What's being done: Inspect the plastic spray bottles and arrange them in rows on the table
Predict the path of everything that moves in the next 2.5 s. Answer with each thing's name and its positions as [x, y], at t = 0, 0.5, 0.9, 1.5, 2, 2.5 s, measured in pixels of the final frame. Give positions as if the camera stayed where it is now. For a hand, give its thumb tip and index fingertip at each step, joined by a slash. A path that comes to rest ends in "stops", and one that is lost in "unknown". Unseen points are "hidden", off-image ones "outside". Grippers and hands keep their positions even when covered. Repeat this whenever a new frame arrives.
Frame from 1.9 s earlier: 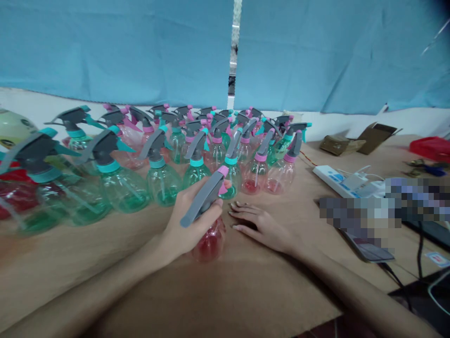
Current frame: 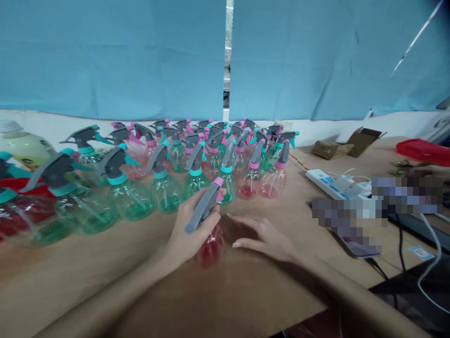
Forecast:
pink spray bottle with grey trigger head: [209, 228] [269, 227] [315, 201] [307, 171] [301, 166] [302, 165]
left hand: [217, 210]/[222, 202] [290, 211]/[276, 190] [289, 230]/[279, 207] [263, 217]/[264, 217] [272, 223]/[271, 229] [275, 228]/[269, 234]
right hand: [236, 248]/[228, 217] [256, 267]/[261, 224] [307, 221]/[311, 196] [300, 184]/[308, 167] [294, 179]/[301, 161] [299, 183]/[316, 162]

